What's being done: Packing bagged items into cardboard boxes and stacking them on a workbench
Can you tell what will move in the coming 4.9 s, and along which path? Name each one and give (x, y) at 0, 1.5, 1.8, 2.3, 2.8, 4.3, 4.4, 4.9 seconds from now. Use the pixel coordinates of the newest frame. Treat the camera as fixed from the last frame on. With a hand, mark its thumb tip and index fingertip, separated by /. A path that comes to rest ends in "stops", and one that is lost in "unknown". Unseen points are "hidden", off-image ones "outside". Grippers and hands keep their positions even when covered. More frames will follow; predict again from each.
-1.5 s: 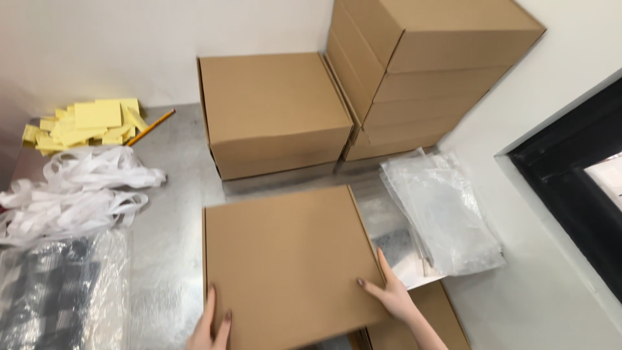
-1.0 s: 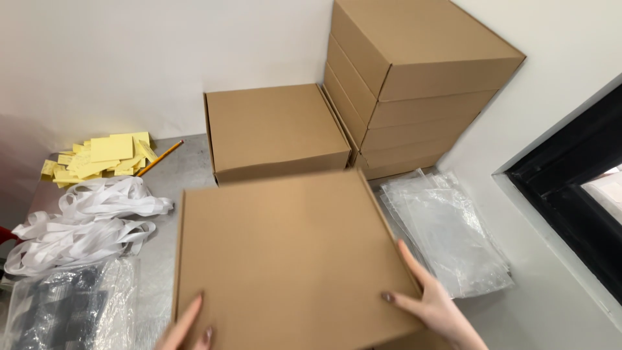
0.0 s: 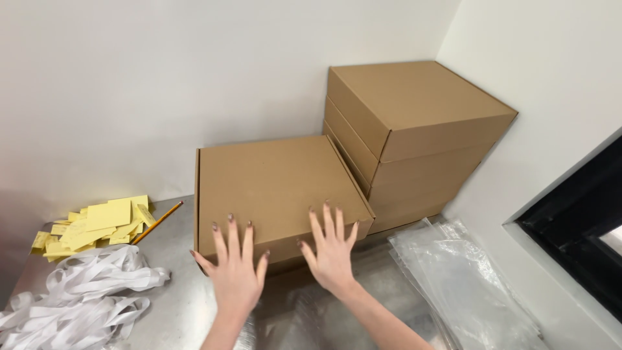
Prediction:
brown cardboard box: (277, 197) (261, 165) stops
brown cardboard box: (416, 99) (416, 99) (416, 99) (420, 109) (416, 115) (296, 333) (297, 333) outside
left hand: (262, 252)/(251, 227) (401, 137)/(362, 109) (404, 132)/(367, 100) (389, 108)/(362, 88) (377, 120)/(362, 96) outside outside outside
right hand: (302, 240)/(311, 211) (468, 197)/(460, 180) (501, 153)/(519, 135) (520, 114)/(521, 116) (516, 131)/(516, 130) outside outside outside

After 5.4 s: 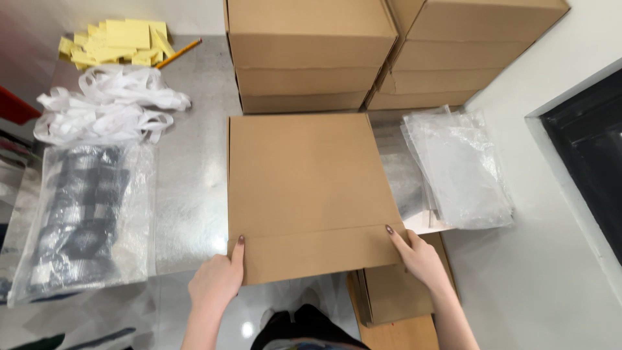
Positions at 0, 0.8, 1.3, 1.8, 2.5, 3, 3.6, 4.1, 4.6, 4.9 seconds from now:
brown cardboard box: (309, 190) (313, 156) (317, 125) (305, 117) stops
plaid garment in clear plastic bag: (86, 216) (86, 216) (86, 216) (86, 216) (60, 222) (50, 237) (49, 267) (199, 176) (309, 167) (310, 156)
left hand: (239, 239)/(235, 282) (220, 109)/(220, 119) (245, 53)/(213, 33) (163, 194)/(162, 187) (69, 269)/(91, 287) (65, 288)/(57, 319) (17, 312)/(21, 313) (166, 198)/(172, 207) (269, 167)/(249, 162) (295, 179)/(278, 152)
right hand: (389, 228)/(398, 252) (408, 114)/(407, 129) (414, 67)/(421, 59) (366, 91)/(377, 64) (129, 154)/(152, 148) (141, 160)/(144, 159) (96, 196)/(112, 197) (295, 149)/(294, 146) (354, 168)/(368, 157) (337, 172)/(348, 150)

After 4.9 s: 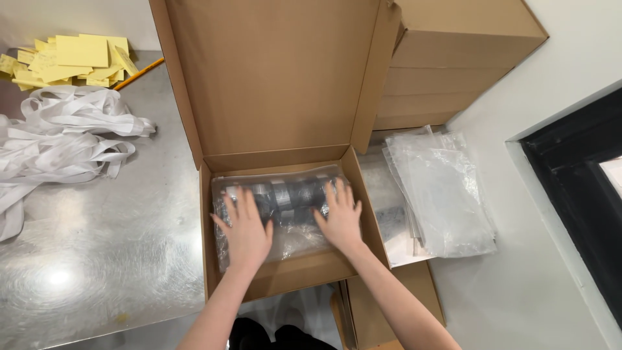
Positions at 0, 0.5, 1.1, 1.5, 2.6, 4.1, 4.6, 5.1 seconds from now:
brown cardboard box: (279, 157) (279, 157) (284, 141) (287, 171) (287, 198) (281, 162) (280, 162) (273, 141)
plaid garment in clear plastic bag: (282, 209) (303, 192) (303, 192) (303, 192) hidden hidden hidden hidden
left hand: (269, 221)/(249, 192) (207, 123)/(162, 93) (186, 100)/(189, 123) (195, 153)/(192, 144) (217, 298)/(226, 256) (126, 148)/(129, 171) (154, 159)/(120, 120) (153, 127)/(136, 96)
right hand: (315, 209)/(327, 183) (373, 122)/(404, 98) (369, 109)/(369, 125) (360, 141)/(362, 135) (385, 268)/(367, 230) (425, 124)/(400, 110) (409, 147)/(396, 104) (368, 109)/(369, 90)

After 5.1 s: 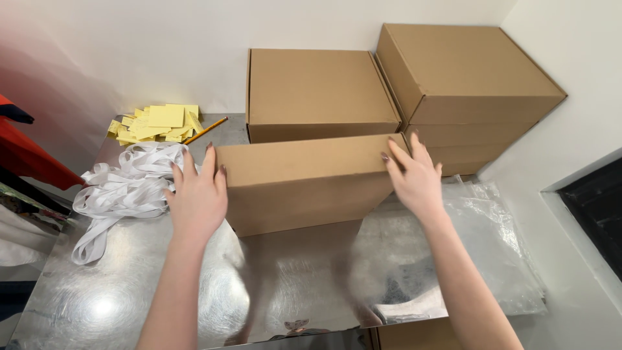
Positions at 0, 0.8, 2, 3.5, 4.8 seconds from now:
brown cardboard box: (306, 183) (303, 180) (308, 244) (331, 299) (314, 83)
left hand: (220, 170)/(211, 149) (221, 170)/(219, 147) (297, 246)/(286, 223) (245, 349)/(234, 315) (248, 103)/(253, 93)
right hand: (385, 158)/(386, 142) (375, 161)/(392, 138) (306, 246)/(315, 220) (439, 323)/(431, 297) (354, 124)/(373, 100)

